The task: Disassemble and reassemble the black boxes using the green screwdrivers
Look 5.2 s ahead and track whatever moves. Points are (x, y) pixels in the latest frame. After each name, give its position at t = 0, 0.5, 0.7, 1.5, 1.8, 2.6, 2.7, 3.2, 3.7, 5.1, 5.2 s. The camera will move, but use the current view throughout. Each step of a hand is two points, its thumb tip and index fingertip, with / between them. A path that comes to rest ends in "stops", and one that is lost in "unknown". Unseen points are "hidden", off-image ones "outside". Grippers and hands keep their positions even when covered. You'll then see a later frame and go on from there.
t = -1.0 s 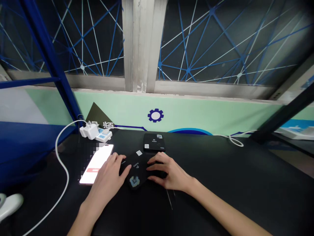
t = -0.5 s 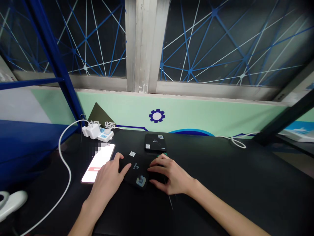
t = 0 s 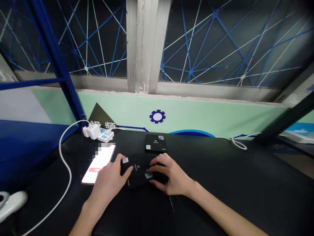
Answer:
black square box with stickers: (136, 170) (136, 167) (135, 165) (134, 160) (132, 155) (133, 145) (133, 144) (133, 141) stops
black square box with stickers: (156, 144) (156, 144) (156, 144) (156, 144) (156, 144) (156, 144) (156, 144) (156, 144) (156, 144) (150, 168) (148, 170)
pair of green screwdrivers: (170, 198) (170, 198) (170, 198) (164, 178) (166, 179) (175, 178) (176, 178) (178, 178) (177, 176) (181, 175) (181, 175)
left hand: (129, 166)/(124, 160) (129, 165)/(118, 175) (129, 164)/(118, 178) (137, 171)/(136, 178) (135, 168)/(135, 169) (139, 168)/(136, 158) (139, 167)/(136, 157) (139, 165)/(135, 152) (139, 175)/(135, 160) (137, 170)/(138, 156) (137, 171)/(137, 156)
right hand: (152, 180)/(149, 172) (152, 174)/(149, 170) (152, 175)/(148, 171) (156, 164)/(160, 156) (159, 165)/(160, 159) (168, 162)/(169, 157) (169, 161)/(170, 157) (172, 160)/(173, 155) (167, 155)/(171, 150) (161, 179)/(157, 181) (159, 179)/(154, 183)

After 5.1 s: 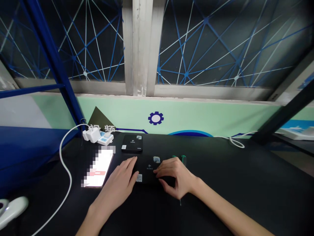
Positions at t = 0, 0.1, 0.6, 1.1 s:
right hand: (161, 180)/(158, 182) (159, 180)/(155, 184) (155, 171)/(153, 153) (154, 171)/(151, 153)

